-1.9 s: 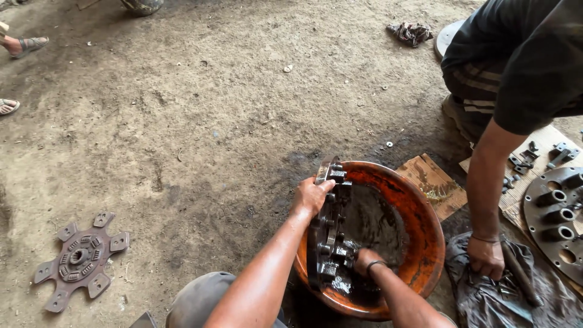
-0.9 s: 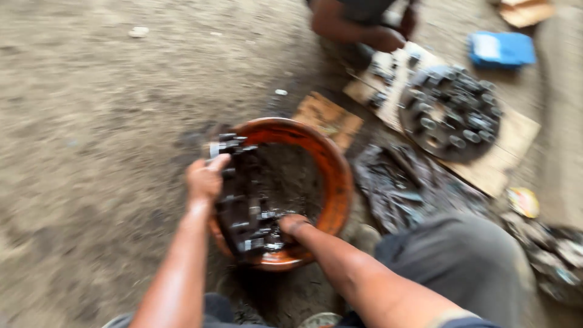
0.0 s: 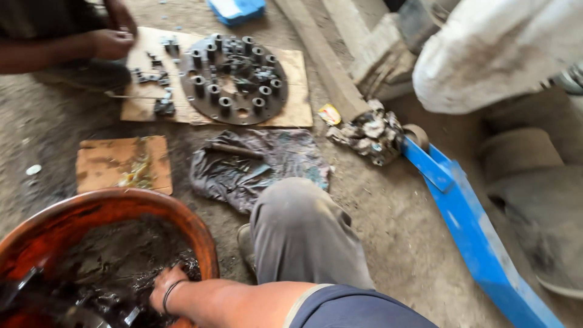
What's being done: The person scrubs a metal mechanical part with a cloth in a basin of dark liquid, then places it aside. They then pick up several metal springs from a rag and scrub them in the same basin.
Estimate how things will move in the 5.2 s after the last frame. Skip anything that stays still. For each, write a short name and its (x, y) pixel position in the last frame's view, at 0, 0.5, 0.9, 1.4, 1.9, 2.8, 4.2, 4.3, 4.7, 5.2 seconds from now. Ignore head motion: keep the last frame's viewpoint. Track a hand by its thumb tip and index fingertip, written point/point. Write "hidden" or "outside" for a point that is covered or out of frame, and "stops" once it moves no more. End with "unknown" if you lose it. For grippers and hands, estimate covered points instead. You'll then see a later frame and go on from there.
small dark scrubbing cloth: (169, 272) (169, 290) (174, 299) outside outside outside (157, 292) (156, 273) (159, 301) (45, 321)
right hand: (161, 299)/(161, 292) (181, 299)/(184, 295) (181, 301)/(178, 296) (56, 323)/outside outside outside (165, 295)/(167, 285) (160, 283)/(159, 274) (161, 306)/(163, 303) (44, 306)/(32, 319)

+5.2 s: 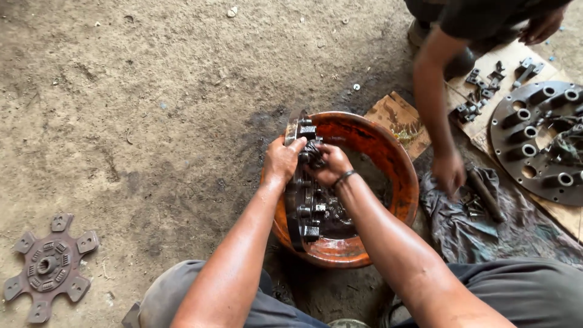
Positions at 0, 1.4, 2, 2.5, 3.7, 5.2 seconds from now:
ring-shaped metal pressure plate: (301, 185) (303, 179) (304, 181) (304, 178) (332, 192) (326, 177)
small dark scrubbing cloth: (312, 153) (303, 197) (367, 192) (361, 189) (324, 138) (295, 160)
left hand: (302, 139)/(299, 146) (305, 138)/(302, 146) (305, 139)/(301, 148) (306, 138)/(302, 146) (326, 125)/(330, 128) (307, 110)/(326, 116)
right hand: (320, 146)/(310, 146) (296, 202)/(300, 205) (355, 200)/(361, 194) (351, 203)/(354, 193) (318, 111)/(322, 121) (298, 163)/(290, 151)

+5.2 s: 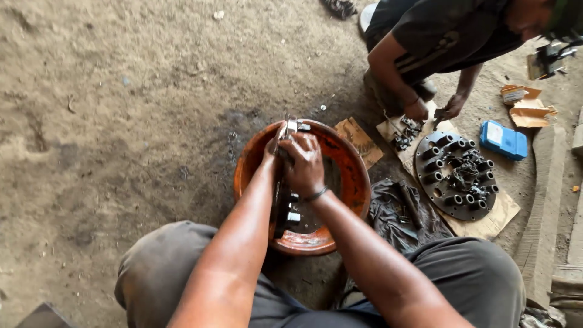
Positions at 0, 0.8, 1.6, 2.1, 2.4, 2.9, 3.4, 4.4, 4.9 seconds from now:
ring-shaped metal pressure plate: (284, 187) (301, 171) (297, 175) (296, 176) (299, 170) (304, 168) (307, 168) (314, 170) (313, 166)
small dark scrubbing cloth: (285, 151) (307, 116) (315, 125) (317, 135) (330, 117) (381, 155) (333, 157) (321, 141) (293, 137)
left hand: (277, 125)/(292, 134) (296, 141)/(295, 143) (282, 124)/(283, 126) (311, 118)/(306, 128) (310, 118)/(302, 126) (305, 139)/(295, 124) (296, 138)/(288, 125) (308, 127)/(289, 136) (307, 118)/(289, 131)
right hand: (287, 155)/(283, 143) (299, 119)/(305, 112) (312, 140)/(313, 118) (321, 146)/(311, 133) (329, 123)/(326, 108) (379, 149)/(380, 148) (332, 159)/(336, 153) (320, 153)/(322, 143) (301, 148)/(304, 136)

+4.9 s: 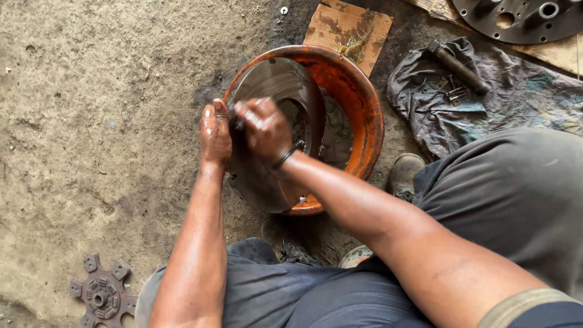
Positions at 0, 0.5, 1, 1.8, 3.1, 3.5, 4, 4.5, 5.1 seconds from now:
ring-shaped metal pressure plate: (276, 135) (277, 131) (282, 130) (282, 130) (278, 126) (275, 122) (276, 124) (274, 129) (278, 134)
small dark scrubbing cloth: (237, 117) (233, 112) (322, 103) (309, 134) (282, 165) (256, 143) (281, 165) (304, 141) (288, 173)
left hand: (218, 101)/(225, 116) (217, 95)/(229, 111) (225, 94)/(225, 115) (234, 94)/(226, 112) (240, 96)/(222, 100) (238, 94)/(221, 97) (241, 90)/(222, 96) (254, 93)/(230, 89) (252, 72)/(268, 76)
right hand: (255, 118)/(248, 104) (238, 122)/(235, 117) (316, 104)/(321, 98) (307, 135)/(320, 132) (287, 174)/(287, 157) (264, 157)/(263, 144) (282, 172)/(282, 162) (307, 139)/(313, 138) (273, 72)/(277, 96)

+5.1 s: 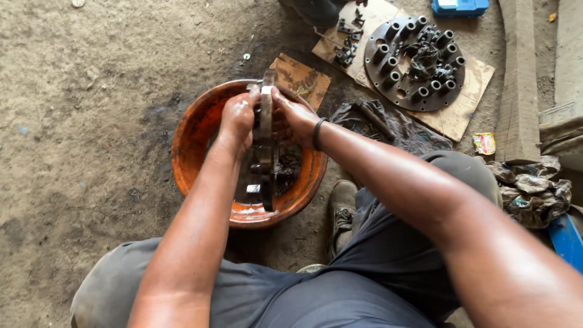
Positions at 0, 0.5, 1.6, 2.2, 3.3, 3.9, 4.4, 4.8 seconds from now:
ring-shaped metal pressure plate: (264, 144) (258, 138) (259, 132) (244, 136) (355, 102) (370, 99) (381, 100) (393, 96)
left hand: (258, 90)/(266, 97) (241, 99)/(264, 110) (236, 80)/(253, 92) (218, 78)/(233, 84) (350, 71)/(360, 89) (270, 137)/(262, 144) (274, 162)/(263, 159) (278, 165)/(267, 161)
right hand: (274, 94)/(266, 116) (244, 125)/(254, 111) (237, 93)/(238, 103) (211, 89)/(210, 99) (354, 82)/(349, 80) (379, 68)/(396, 61) (383, 61)/(400, 53) (401, 54)/(413, 40)

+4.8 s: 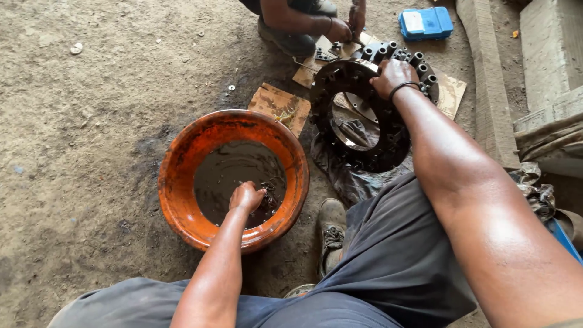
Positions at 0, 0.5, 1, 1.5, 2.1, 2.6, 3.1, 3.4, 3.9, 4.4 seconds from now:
ring-shaped metal pressure plate: (359, 117) (360, 114) (361, 110) (362, 109) (366, 111) (370, 116) (348, 101) stops
left hand: (265, 189)/(255, 186) (268, 190)/(259, 187) (271, 189)/(261, 184) (272, 190)/(262, 185) (273, 191)/(262, 186) (270, 195)/(259, 188) (272, 190)/(262, 186) (266, 187)/(257, 186) (257, 193)/(247, 189) (234, 199)/(221, 194)
right hand: (369, 80)/(379, 67) (367, 79)/(377, 72) (364, 77)/(371, 70) (362, 77)/(369, 75) (366, 76)/(369, 72) (363, 74)/(367, 70) (372, 91)/(373, 93) (434, 114)/(433, 118) (465, 231)/(465, 236) (447, 214)/(457, 213)

